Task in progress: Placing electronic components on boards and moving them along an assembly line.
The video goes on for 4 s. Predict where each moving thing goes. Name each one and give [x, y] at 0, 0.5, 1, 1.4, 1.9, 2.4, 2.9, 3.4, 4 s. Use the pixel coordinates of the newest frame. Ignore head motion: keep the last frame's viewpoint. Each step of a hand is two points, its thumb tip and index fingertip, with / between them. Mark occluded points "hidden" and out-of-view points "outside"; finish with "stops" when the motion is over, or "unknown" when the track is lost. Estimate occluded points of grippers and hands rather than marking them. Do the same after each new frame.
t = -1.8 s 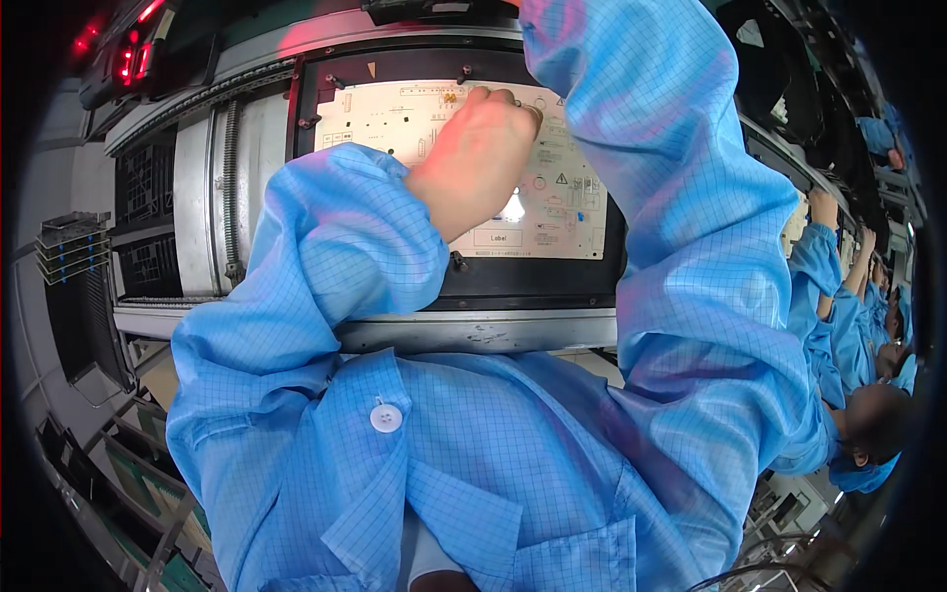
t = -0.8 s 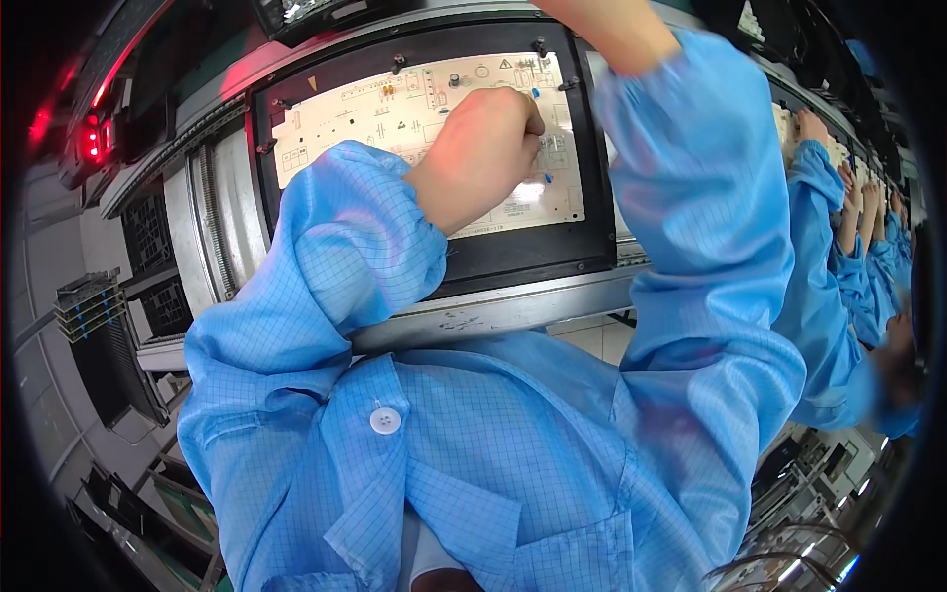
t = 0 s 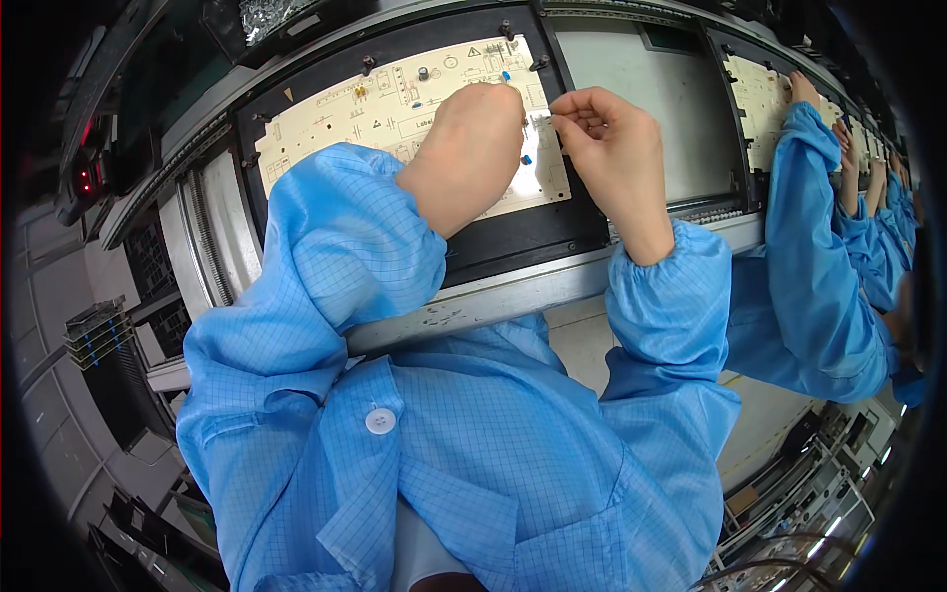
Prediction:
cream circuit board in black carrier: [414, 138] [414, 138] [426, 148] [457, 139] [629, 141] stops
black carrier tray with cutouts: hidden hidden hidden hidden [273, 555] [336, 528] [262, 545] [197, 326] [231, 274]
left hand: [504, 133]/[504, 132] [326, 152]/[347, 112] [269, 296]/[279, 260] [314, 266]/[324, 246] [233, 459]/[212, 466] [370, 548]/[385, 548] [318, 568]/[313, 556] [208, 295]/[202, 292] [235, 255]/[222, 255]
right hand: [560, 119]/[561, 102] [564, 117]/[570, 102] [582, 120]/[578, 98] [493, 221]/[501, 208] [292, 413]/[281, 408] [327, 484]/[303, 473] [298, 460]/[254, 434] [513, 212]/[517, 132] [522, 173]/[526, 112]

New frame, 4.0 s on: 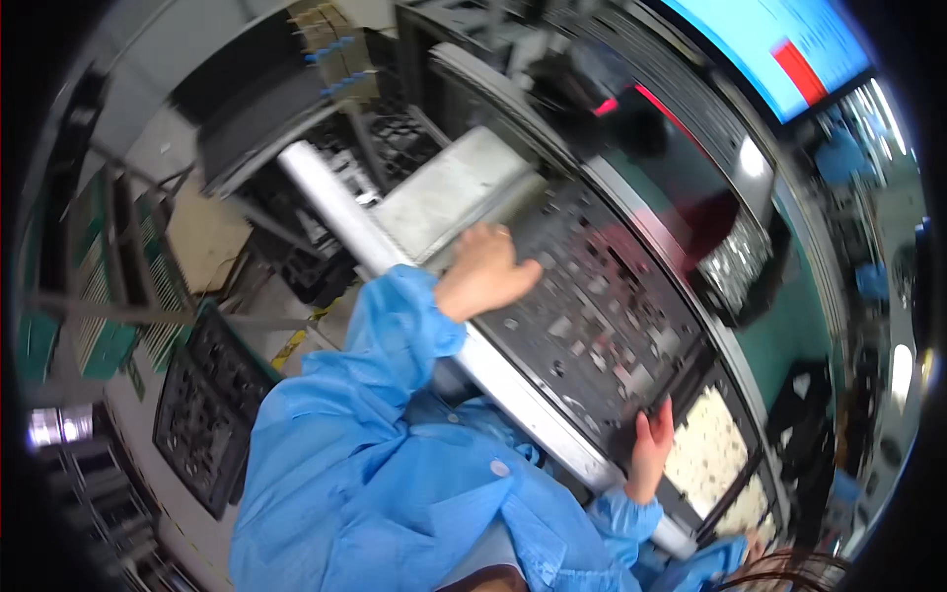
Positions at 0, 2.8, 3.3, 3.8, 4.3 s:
black carrier tray with cutouts: [589, 315] hidden hidden [612, 338] [612, 338]
cream circuit board: hidden [444, 176] [508, 181] [599, 207] [666, 300]
black carrier tray with cutouts: hidden [174, 448] [154, 478] [194, 442] [263, 501]
left hand: [529, 266]/[499, 235] [195, 469]/[200, 470] [168, 513]/[166, 509] [225, 505]/[219, 496] [405, 312]/[406, 239]
right hand: [641, 414]/[663, 394] [557, 273]/[567, 246] [602, 274]/[606, 249] [720, 357]/[703, 314] [728, 409]/[725, 371]

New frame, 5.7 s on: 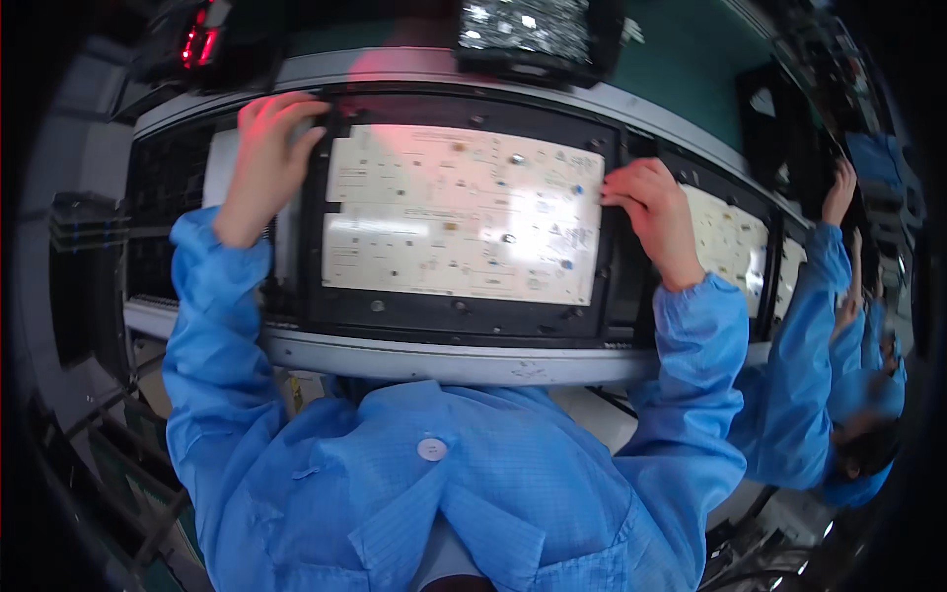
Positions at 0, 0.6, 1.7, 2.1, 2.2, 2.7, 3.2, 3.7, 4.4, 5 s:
left hand: [316, 133]/[324, 105] [353, 131]/[360, 119] [322, 243]/[327, 216] [324, 250]/[320, 232] [328, 252]/[325, 238] [329, 302]/[335, 285] [320, 284]/[332, 276] [310, 272]/[329, 259] [526, 49]/[532, 48] [536, 43]/[547, 35]
right hand: [615, 196]/[612, 184] [605, 149]/[612, 140] [519, 228]/[520, 199] [488, 310]/[484, 298] [495, 298]/[481, 289] [595, 320]/[600, 295] [591, 279]/[608, 274] [608, 272]/[610, 250] [573, 64]/[564, 53] [577, 60]/[569, 48]

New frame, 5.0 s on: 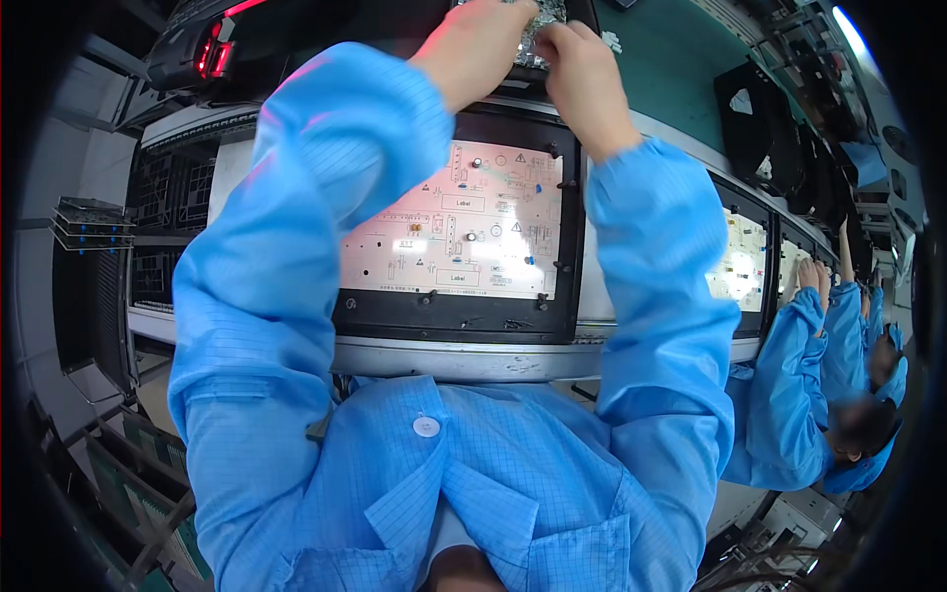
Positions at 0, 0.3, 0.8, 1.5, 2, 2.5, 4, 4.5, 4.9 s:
left hand: [507, 46]/[518, 37] [468, 199]/[467, 194] [472, 201]/[473, 193] [452, 177]/[448, 177] [504, 155]/[497, 158] [524, 155]/[509, 162] [506, 161]/[502, 158] [532, 151]/[530, 149] [541, 157]/[530, 156]
right hand: [551, 61]/[542, 49] [525, 212]/[515, 202] [563, 165]/[555, 156] [559, 154]/[584, 132] [540, 212]/[536, 204] [599, 193]/[602, 193] [564, 151]/[584, 128] [516, 219]/[518, 207] [577, 190]/[572, 183]

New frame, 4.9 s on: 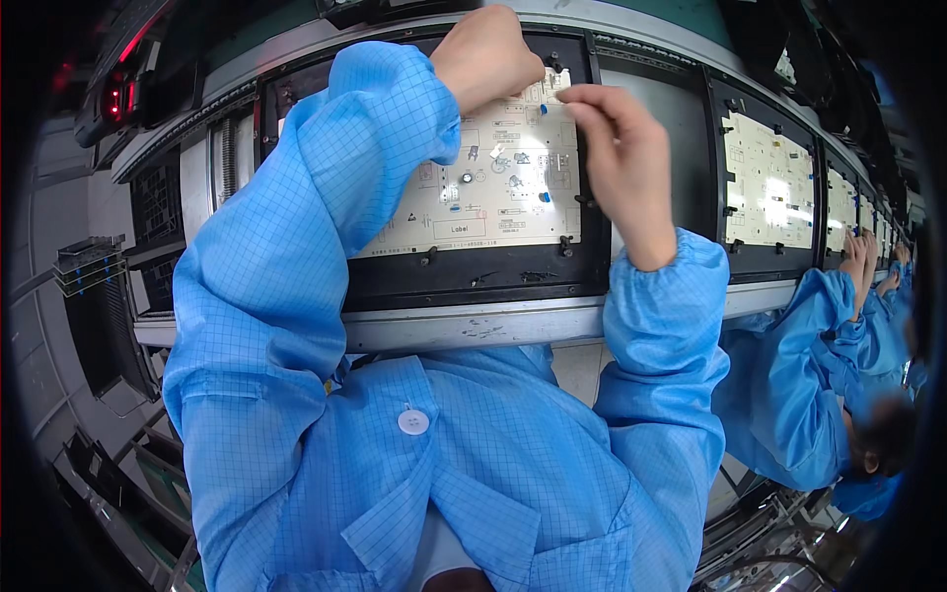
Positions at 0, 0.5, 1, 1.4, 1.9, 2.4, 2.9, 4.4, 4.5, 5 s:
left hand: [527, 74]/[514, 75] [519, 70]/[512, 72] [516, 157]/[509, 141] [515, 134]/[507, 127] [506, 120]/[516, 113] [545, 145]/[549, 148] [553, 155]/[548, 154] [551, 147]/[554, 142] [553, 145]/[556, 139] [560, 148]/[556, 145]
right hand: [576, 106]/[568, 98] [589, 132]/[589, 124] [566, 156]/[568, 143] [570, 161]/[572, 149] [538, 181]/[539, 173] [605, 147]/[606, 139] [611, 114]/[610, 106] [606, 156]/[608, 148] [606, 155]/[609, 143] [602, 155]/[608, 133]

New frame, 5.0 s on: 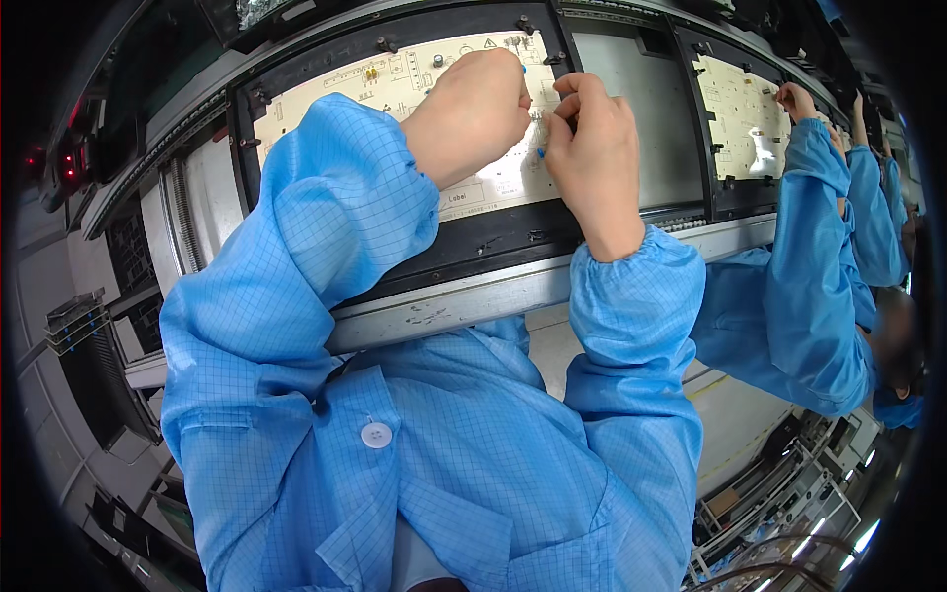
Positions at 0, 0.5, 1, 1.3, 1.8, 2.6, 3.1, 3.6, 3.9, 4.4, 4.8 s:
black carrier tray with cutouts: hidden hidden hidden hidden hidden [331, 523] [342, 517] [262, 501] [201, 326] [246, 206] [242, 204]
left hand: [514, 110]/[509, 108] [521, 111]/[515, 111] [533, 119]/[526, 116] [485, 83]/[495, 64] [424, 42]/[422, 27] [364, 574]/[365, 578] [360, 555]/[375, 547] [303, 569]/[296, 554] [172, 415]/[173, 392] [159, 266]/[175, 265] [89, 310]/[76, 346]
right hand: [561, 110]/[563, 84] [629, 107]/[636, 86] [660, 142]/[667, 119] [553, 125]/[553, 114] [490, 38]/[480, 34] [369, 195]/[356, 174] [315, 498]/[299, 483] [262, 463]/[234, 436] [316, 248]/[331, 199] [379, 142]/[440, 108] [382, 146]/[421, 47]

